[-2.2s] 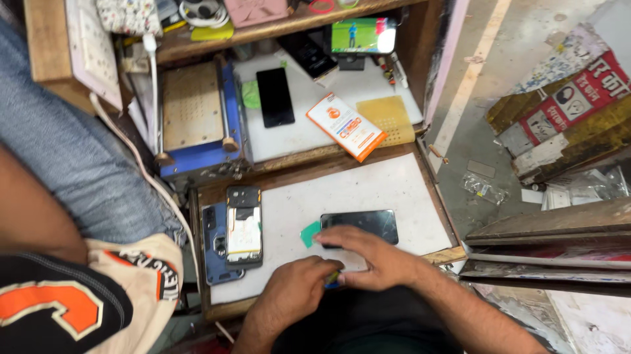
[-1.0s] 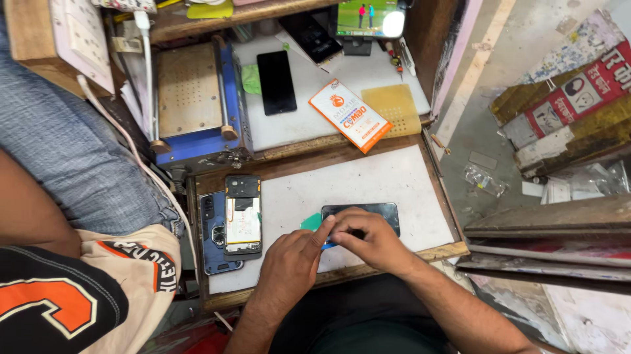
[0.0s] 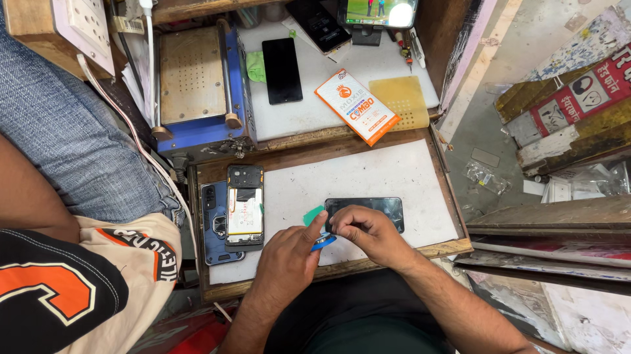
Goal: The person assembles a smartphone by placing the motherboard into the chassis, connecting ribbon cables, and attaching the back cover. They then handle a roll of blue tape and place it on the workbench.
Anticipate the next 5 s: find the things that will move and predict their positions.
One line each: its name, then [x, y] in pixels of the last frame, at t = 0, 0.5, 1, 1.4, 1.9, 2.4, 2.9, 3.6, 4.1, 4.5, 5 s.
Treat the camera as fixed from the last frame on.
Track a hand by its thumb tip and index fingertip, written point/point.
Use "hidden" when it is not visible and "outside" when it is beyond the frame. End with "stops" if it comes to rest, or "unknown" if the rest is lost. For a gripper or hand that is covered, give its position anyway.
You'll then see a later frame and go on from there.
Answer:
blue spool of cutting wire: [322, 241] [325, 247] [345, 232] [321, 235] [327, 241] [334, 244] [327, 223] [348, 223] [350, 228] [360, 225] [356, 229]
left hand: [322, 250]/[321, 210] [321, 252]/[325, 213] [333, 250]/[321, 216] [317, 236]/[316, 222] [320, 239]/[316, 224] [329, 249]/[316, 243] [325, 227]/[321, 209] [334, 235]/[330, 220] [342, 244]/[338, 232] [348, 247]/[341, 240] [350, 244]/[342, 235]
right hand: [340, 231]/[338, 233] [335, 251]/[328, 235] [350, 228]/[349, 222] [355, 236]/[339, 224] [346, 233]/[347, 231] [362, 218]/[360, 224] [341, 226]/[333, 214] [350, 220]/[350, 214] [379, 243]/[342, 204] [382, 219]/[344, 203] [375, 228]/[345, 210]

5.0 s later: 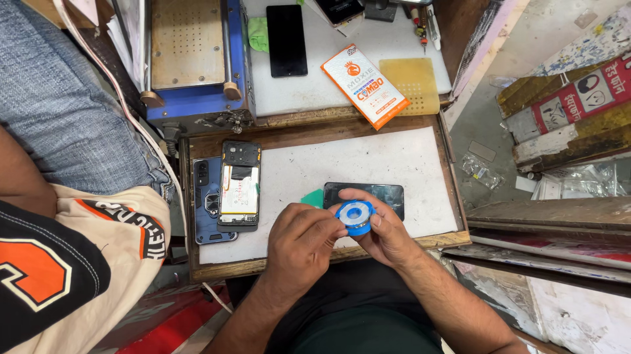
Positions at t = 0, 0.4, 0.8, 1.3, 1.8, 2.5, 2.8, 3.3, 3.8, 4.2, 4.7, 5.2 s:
blue spool of cutting wire: [355, 216] [350, 211] [350, 214] [346, 222] [344, 221] [347, 231] [350, 241] [348, 239] [345, 242] [339, 237] stops
left hand: [350, 231]/[342, 222] [330, 221]/[334, 219] [342, 215]/[335, 216] [328, 219]/[335, 220] [344, 227]/[341, 207] [333, 248]/[333, 236] [337, 258]/[334, 251] [339, 261]/[333, 255] [345, 266]/[336, 260] [335, 261]/[329, 253] [340, 263]/[331, 248] [341, 254]/[341, 217]
right hand: [375, 216]/[343, 195] [367, 213]/[346, 201] [359, 206]/[344, 207] [359, 202]/[341, 221] [354, 203]/[347, 231] [370, 234]/[350, 239] [374, 249]/[359, 248] [371, 246]/[366, 250] [368, 249]/[359, 249] [365, 243]/[356, 250] [355, 243]/[352, 243] [350, 247]/[349, 239]

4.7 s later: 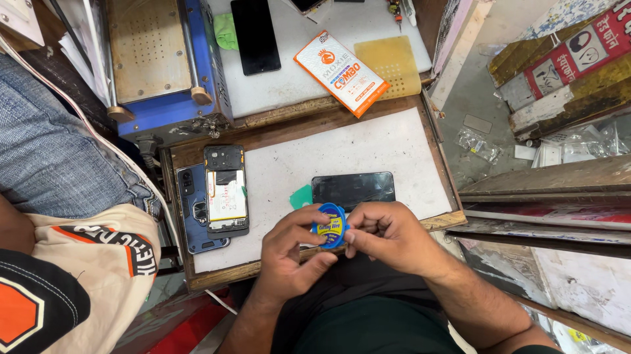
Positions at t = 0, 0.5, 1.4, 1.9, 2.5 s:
left hand: [334, 258]/[323, 244] [334, 249]/[330, 212] [335, 237]/[319, 212] [334, 229]/[329, 214] [334, 235]/[318, 216]
right hand: [349, 235]/[346, 236] [343, 240]/[341, 232] [339, 229]/[339, 218] [345, 226]/[347, 218] [339, 231]/[338, 219]

